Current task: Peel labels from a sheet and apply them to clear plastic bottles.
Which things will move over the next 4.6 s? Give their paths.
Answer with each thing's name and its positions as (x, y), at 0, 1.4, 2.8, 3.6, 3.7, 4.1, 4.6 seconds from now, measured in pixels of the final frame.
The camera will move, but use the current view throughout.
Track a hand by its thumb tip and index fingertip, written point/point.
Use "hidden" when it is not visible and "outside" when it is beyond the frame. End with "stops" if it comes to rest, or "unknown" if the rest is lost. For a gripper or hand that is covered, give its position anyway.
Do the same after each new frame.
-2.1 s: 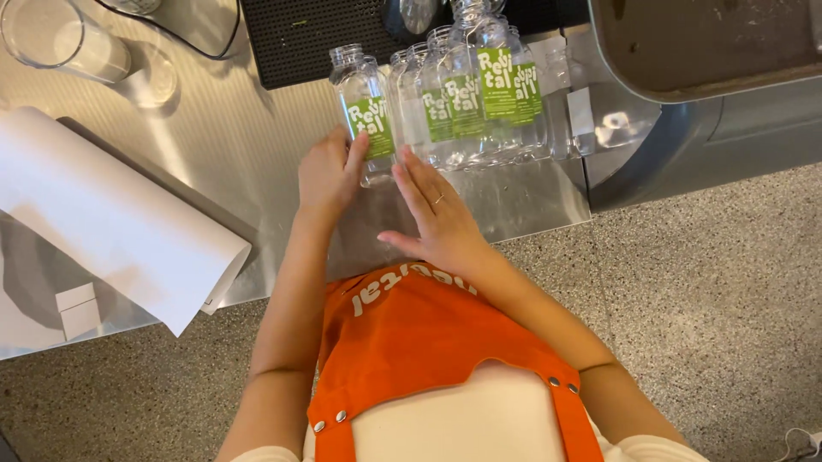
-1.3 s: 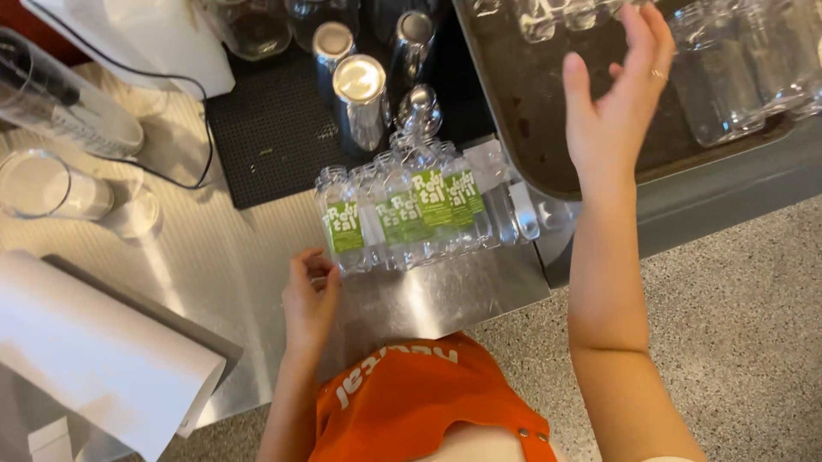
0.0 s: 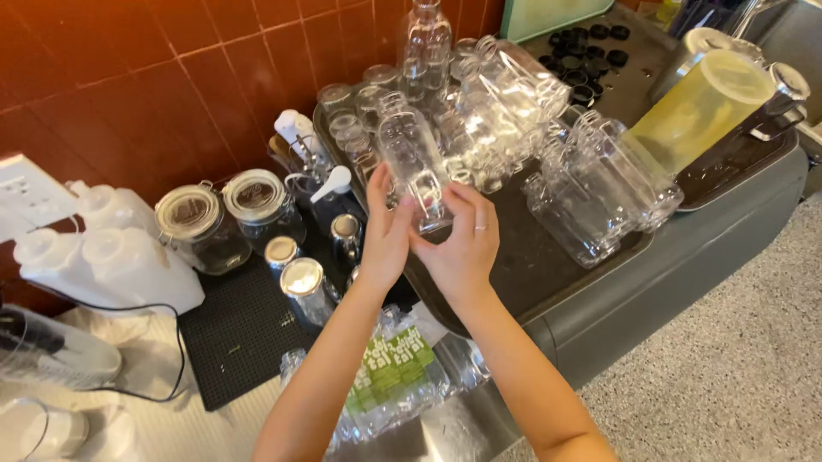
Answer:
clear plastic bottle: (414, 160) outside outside stops
left hand: (407, 196)/(386, 163) outside outside outside outside outside outside
right hand: (409, 218)/(441, 193) outside outside outside outside outside outside

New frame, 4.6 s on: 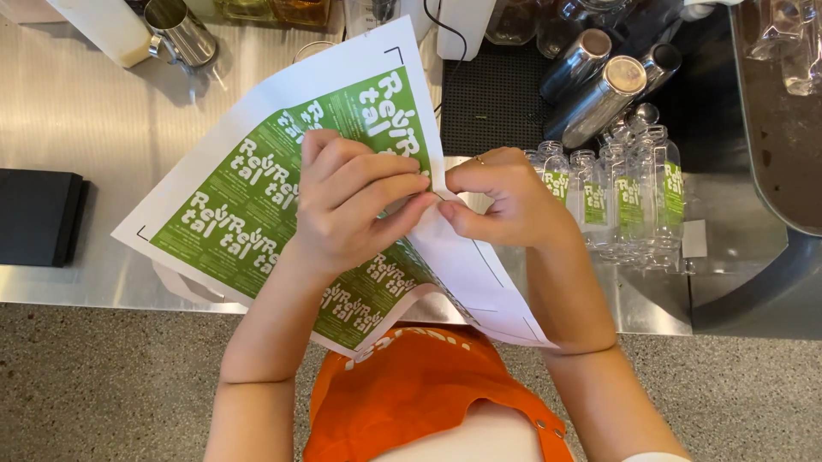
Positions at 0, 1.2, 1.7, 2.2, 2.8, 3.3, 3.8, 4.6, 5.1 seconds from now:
sheet of green labels: (340, 199) (337, 201) (326, 187) (303, 181) (265, 179) (268, 236) (336, 197) stops
green sticker label: (406, 149) (405, 151) (394, 150) (382, 169) (261, 146) (212, 154) (328, 156) (468, 132) (533, 158)
left hand: (435, 200)/(418, 183) (422, 185)/(422, 178) (415, 176)/(410, 175) (375, 186)/(370, 184) (225, 180)/(235, 178) (188, 185)/(191, 175) (296, 191)/(317, 181) (392, 227)/(409, 186) (438, 220)/(405, 179)
right hand: (444, 207)/(470, 205) (442, 206)/(476, 209) (440, 200)/(441, 195) (437, 200)/(433, 188) (391, 150)/(383, 143) (316, 173)/(307, 166) (355, 183)/(366, 145) (485, 137)/(488, 135) (558, 155)/(569, 151)

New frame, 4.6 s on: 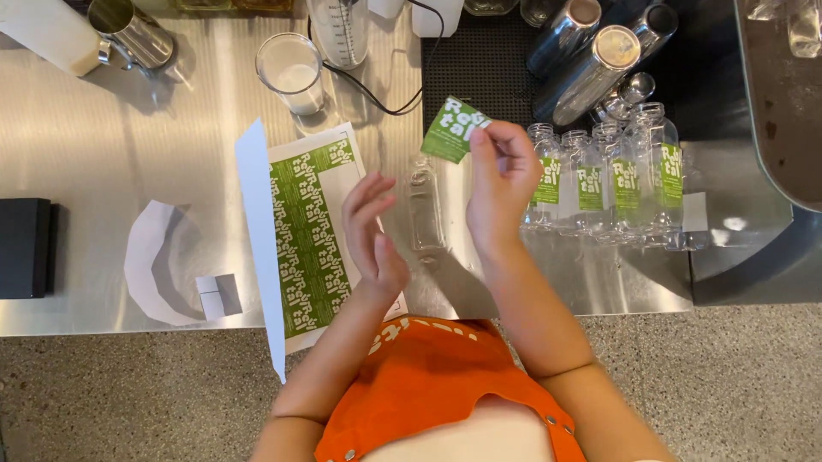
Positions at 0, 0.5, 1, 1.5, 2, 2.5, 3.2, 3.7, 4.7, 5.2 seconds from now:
clear plastic bottle: (425, 209) (415, 190) (423, 181) (406, 189) (396, 184) (387, 190) (388, 186) (378, 184) (402, 187) (404, 188)
green sticker label: (455, 130) (528, 157) (540, 195) (534, 206) (530, 207) (532, 210) (528, 212) (525, 215) (450, 244) (424, 232)
left hand: (380, 247)/(395, 198) (435, 212)/(396, 172) (380, 179)/(397, 135) (358, 193)/(381, 140) (383, 232)/(363, 138) (398, 249)/(359, 146) (427, 251)/(349, 156) (330, 210)/(328, 148) (364, 206)/(367, 143) (367, 221)/(364, 148)
right hand: (474, 134)/(478, 131) (556, 153)/(568, 146) (574, 179)/(572, 171) (569, 193)/(577, 193) (560, 196)/(571, 202) (564, 196)/(572, 203) (557, 200)/(568, 206) (553, 201)/(561, 207) (463, 225)/(474, 220) (436, 214)/(450, 208)

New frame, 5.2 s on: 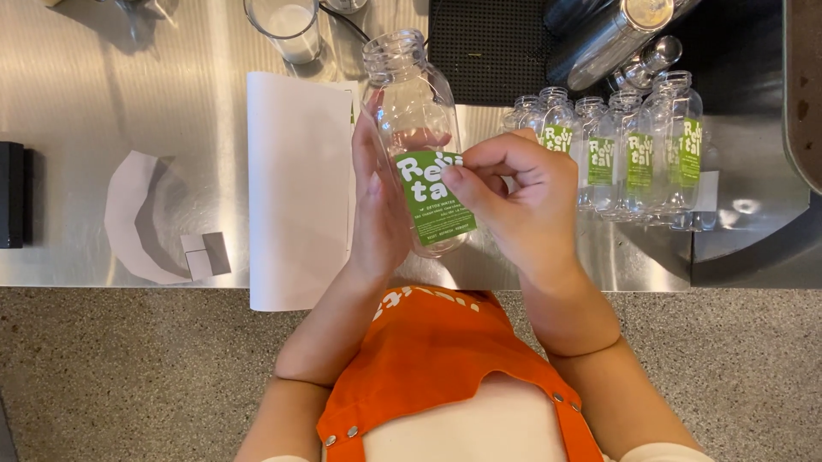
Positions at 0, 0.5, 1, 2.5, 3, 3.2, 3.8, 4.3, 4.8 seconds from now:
clear plastic bottle: (416, 144) (416, 145) (421, 145) (392, 158) (379, 159) (390, 155) (433, 159) (510, 166) (608, 161)
green sticker label: (434, 195) (437, 195) (444, 191) (416, 185) (396, 184) (417, 182) (447, 191) (509, 191) (595, 187)
left hand: (375, 179)/(372, 96) (387, 194)/(366, 101) (435, 216)/(377, 103) (383, 215)/(382, 105) (361, 215)/(372, 101) (378, 220)/(368, 108) (414, 215)/(451, 119) (460, 203)/(520, 138) (591, 194)/(593, 124)
right hand: (449, 175)/(464, 170) (452, 172)/(466, 172) (457, 169)/(471, 166) (418, 295)/(427, 166) (424, 281)/(433, 146) (429, 298)/(442, 150) (422, 273)/(426, 161) (507, 257)/(544, 150) (673, 198)/(657, 141)

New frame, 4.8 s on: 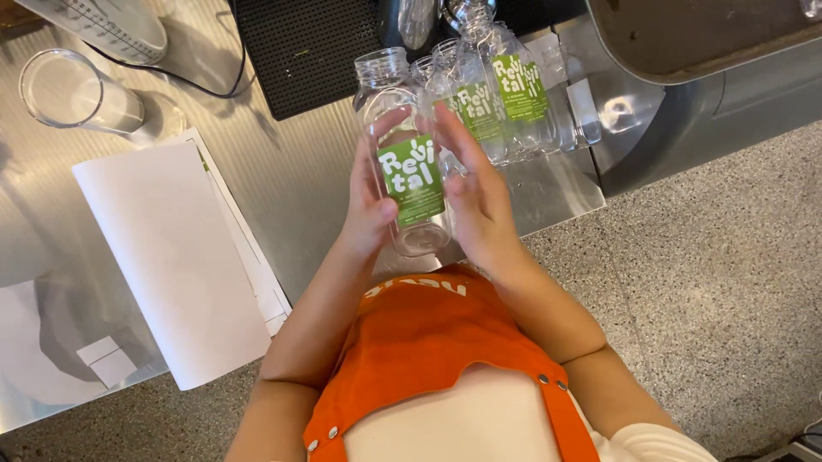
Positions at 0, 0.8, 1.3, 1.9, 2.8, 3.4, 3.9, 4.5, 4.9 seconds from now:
green sticker label: (412, 181) (418, 175) (425, 181) (417, 183) (413, 181) (414, 182) (408, 185) (409, 195) (412, 200)
left hand: (389, 202)/(398, 112) (406, 196)/(395, 106) (406, 201)/(385, 111) (398, 198)/(380, 109) (392, 187)/(380, 105) (390, 187)/(387, 111) (390, 189)/(381, 111) (374, 190)/(406, 125) (377, 197)/(414, 131)
right hand: (455, 182)/(447, 114) (434, 165)/(444, 120) (437, 168)/(449, 130) (441, 149)/(449, 142) (432, 148)/(446, 150) (437, 155)/(451, 148) (424, 162)/(442, 153) (434, 170)/(439, 164) (443, 185)/(444, 177)

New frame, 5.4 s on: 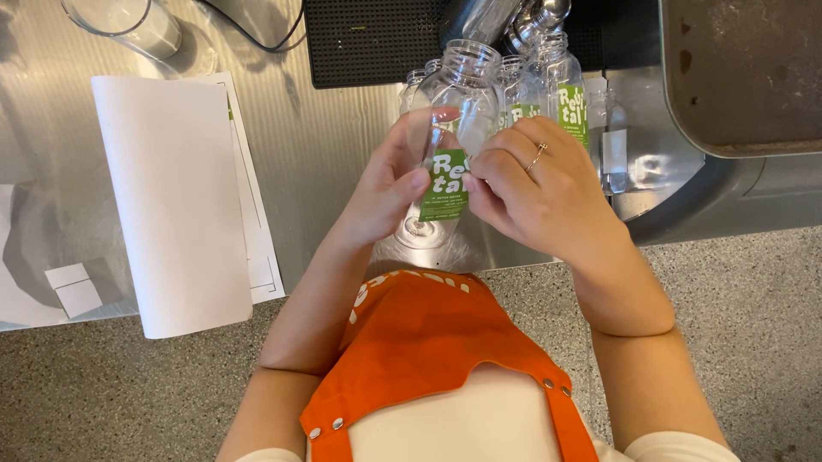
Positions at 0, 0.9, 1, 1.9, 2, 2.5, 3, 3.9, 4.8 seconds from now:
clear plastic bottle: (450, 145) (422, 131) (422, 131) (430, 127) (430, 127) (433, 125) (432, 128) (455, 132) (439, 104)
green sticker label: (444, 184) (430, 167) (432, 168) (438, 168) (439, 168) (442, 167) (440, 173) (454, 173) (444, 116)
left hand: (423, 174)/(450, 114) (402, 156)/(416, 97) (405, 160)/(417, 100) (422, 163)/(417, 93) (425, 162)/(419, 92) (427, 164)/(421, 89) (409, 174)/(426, 93) (421, 164)/(458, 99) (424, 101)/(421, 92)
right hand: (471, 176)/(484, 171) (457, 159)/(478, 136) (454, 159)/(473, 142) (460, 163)/(475, 157) (461, 164)/(476, 157) (464, 164)/(479, 160) (433, 167)/(490, 80) (472, 127)/(502, 61) (612, 80)/(583, 50)

